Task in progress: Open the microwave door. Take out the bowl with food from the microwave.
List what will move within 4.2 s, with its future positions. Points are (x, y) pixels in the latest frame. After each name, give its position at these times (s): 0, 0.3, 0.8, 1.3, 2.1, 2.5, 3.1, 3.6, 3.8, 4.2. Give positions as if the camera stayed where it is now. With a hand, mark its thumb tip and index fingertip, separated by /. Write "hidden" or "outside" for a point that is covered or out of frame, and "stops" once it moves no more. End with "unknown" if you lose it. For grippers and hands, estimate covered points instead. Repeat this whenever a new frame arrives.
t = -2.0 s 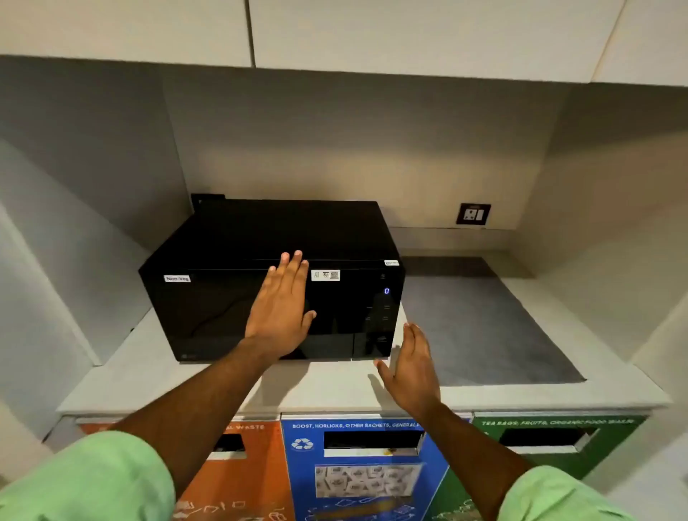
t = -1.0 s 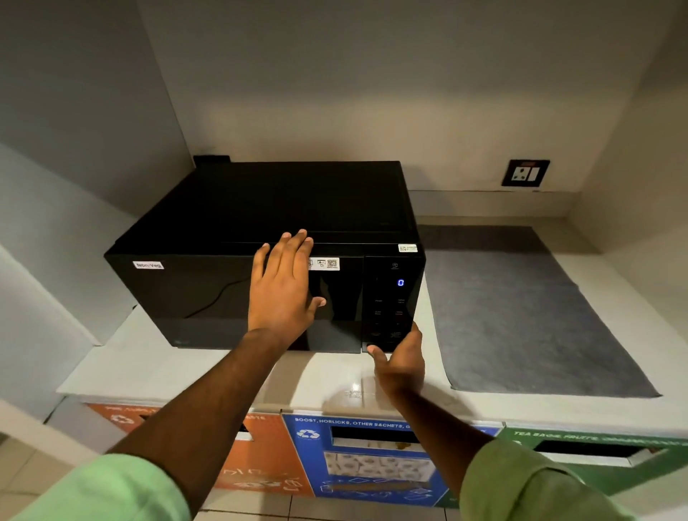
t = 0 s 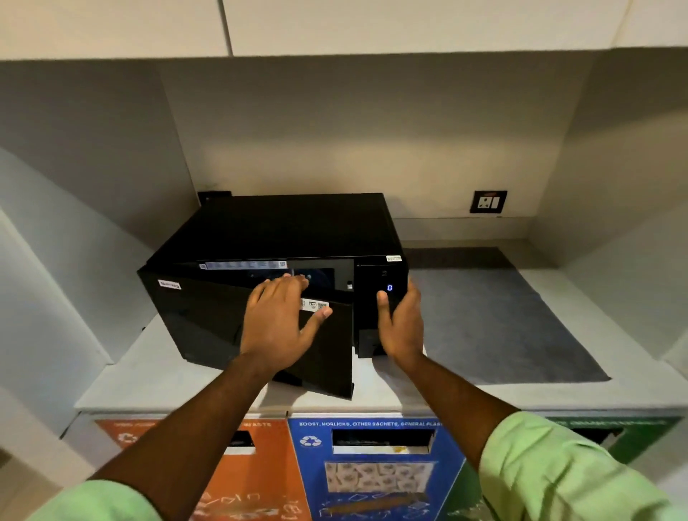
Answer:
black microwave door: (253, 332) (242, 354) (214, 384) (139, 428) (106, 392) stops
left hand: (326, 304)/(305, 283) (284, 281)/(273, 297) (217, 319)/(177, 294) (175, 347)/(136, 307) (199, 346)/(168, 304) (233, 322)/(216, 307) (241, 295)/(242, 293) (244, 275)/(251, 278) (253, 272)/(257, 272) (255, 271)/(267, 268)
right hand: (381, 291)/(402, 276) (363, 275)/(391, 251) (347, 305)/(370, 256) (346, 314)/(371, 259) (302, 325)/(330, 279) (276, 323)/(300, 292) (295, 283)/(299, 280) (297, 267)/(293, 267) (294, 264)/(288, 265) (291, 268)/(283, 263)

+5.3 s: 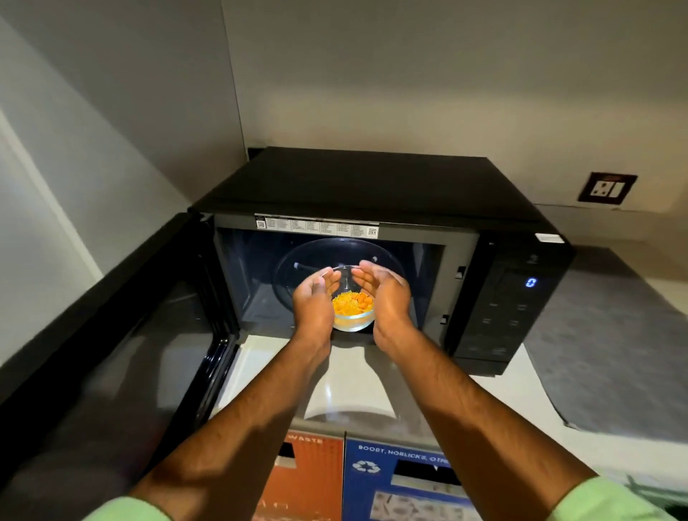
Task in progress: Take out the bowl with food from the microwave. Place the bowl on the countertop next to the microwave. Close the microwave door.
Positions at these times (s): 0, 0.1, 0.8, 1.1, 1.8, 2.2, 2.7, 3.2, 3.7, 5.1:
black microwave door: (129, 371) (129, 371) (129, 371) (129, 371) (129, 371) (129, 371) (129, 371) (129, 371) (129, 371) (123, 409)
small glass bowl of orange food: (351, 302) (352, 308) (430, 375) (494, 385) (675, 381) (659, 346) (634, 326) (629, 327) stops
left hand: (316, 281)/(332, 272) (316, 287)/(332, 277) (387, 328)/(404, 316) (458, 351)/(469, 345) (668, 394)/(680, 398) (658, 356)/(670, 349) (635, 330)/(634, 323) (635, 330)/(633, 340) (603, 342)/(595, 346) (70, 379)/(71, 323)
right hand: (373, 275)/(359, 265) (375, 277)/(360, 268) (469, 330)/(438, 324) (537, 347)/(503, 336) outside/(678, 356) (684, 349)/(664, 339) (670, 327)/(657, 329) (667, 338)/(664, 340) (642, 355)/(651, 347) (499, 300)/(513, 222)

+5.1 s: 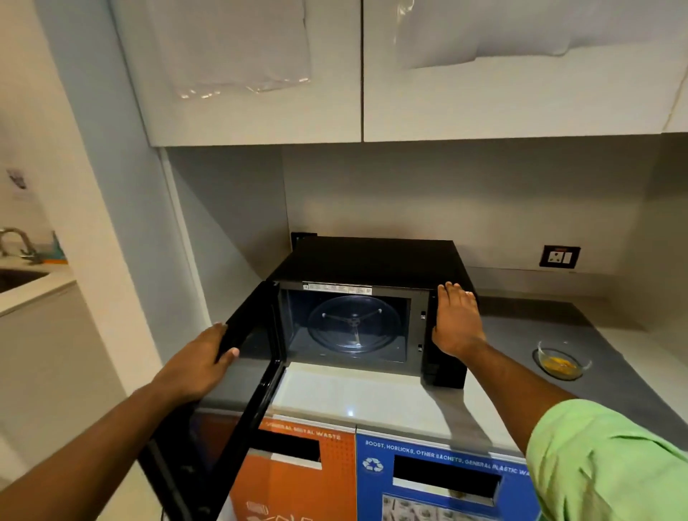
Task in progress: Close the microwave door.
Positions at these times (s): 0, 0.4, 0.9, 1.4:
black microwave door: (220, 397) (290, 392) (349, 346) (354, 326)
left hand: (236, 350)/(229, 330) (330, 345)/(314, 316) (408, 317)/(412, 293) (415, 296)/(413, 276)
right hand: (439, 329)/(443, 284) (439, 327)/(443, 284) (439, 299)/(443, 284) (426, 302)/(441, 290)

